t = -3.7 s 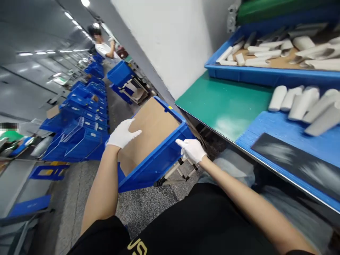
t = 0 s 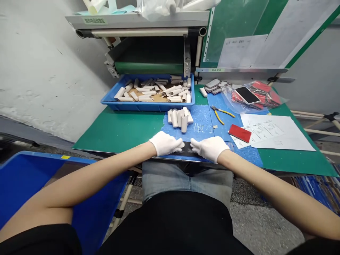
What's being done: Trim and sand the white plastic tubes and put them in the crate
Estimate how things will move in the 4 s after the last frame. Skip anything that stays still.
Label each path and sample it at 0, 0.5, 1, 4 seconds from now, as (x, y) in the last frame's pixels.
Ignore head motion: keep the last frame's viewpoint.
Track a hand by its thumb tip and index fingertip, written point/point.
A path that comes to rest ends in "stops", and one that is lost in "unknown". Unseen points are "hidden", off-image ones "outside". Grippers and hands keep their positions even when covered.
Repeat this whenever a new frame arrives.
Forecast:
white plastic tube: (180, 145) (176, 143) (172, 141) (173, 148)
white plastic tube: (194, 145) (199, 142) (205, 139) (203, 149)
left hand: (180, 151)/(176, 146) (178, 151)/(174, 148) (173, 144)/(168, 140) (178, 152)/(175, 145)
right hand: (195, 151)/(196, 145) (195, 151)/(199, 151) (205, 144)/(209, 142) (195, 152)/(200, 146)

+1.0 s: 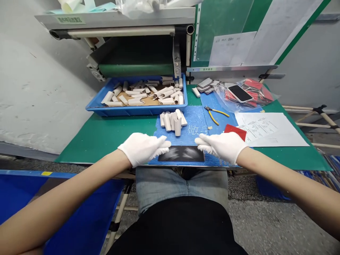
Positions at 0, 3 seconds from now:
white plastic tube: (165, 145) (167, 152)
white plastic tube: (200, 142) (199, 152)
left hand: (166, 149)/(161, 144) (172, 157)/(169, 149)
right hand: (200, 147)/(204, 143) (190, 155)/(195, 148)

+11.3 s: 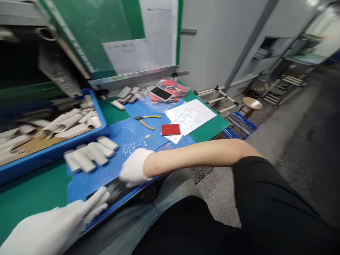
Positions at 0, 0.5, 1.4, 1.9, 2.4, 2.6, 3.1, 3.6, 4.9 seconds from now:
white plastic tube: hidden hidden (115, 184) (112, 189) (114, 181) (102, 197) (104, 192) (84, 204) (105, 195)
white plastic tube: hidden hidden (128, 173) (137, 172) (125, 173) (138, 171) (131, 174) (145, 170) (142, 172)

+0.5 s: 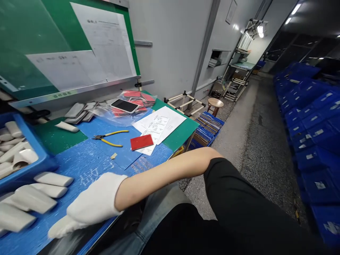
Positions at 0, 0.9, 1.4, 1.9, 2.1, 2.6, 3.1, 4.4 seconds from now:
white plastic tube: hidden (73, 229) (70, 237) (71, 226) outside (55, 248) outside (57, 251)
white plastic tube: hidden (91, 208) (105, 202) (87, 209) (106, 200) (96, 207) (114, 196) (111, 200)

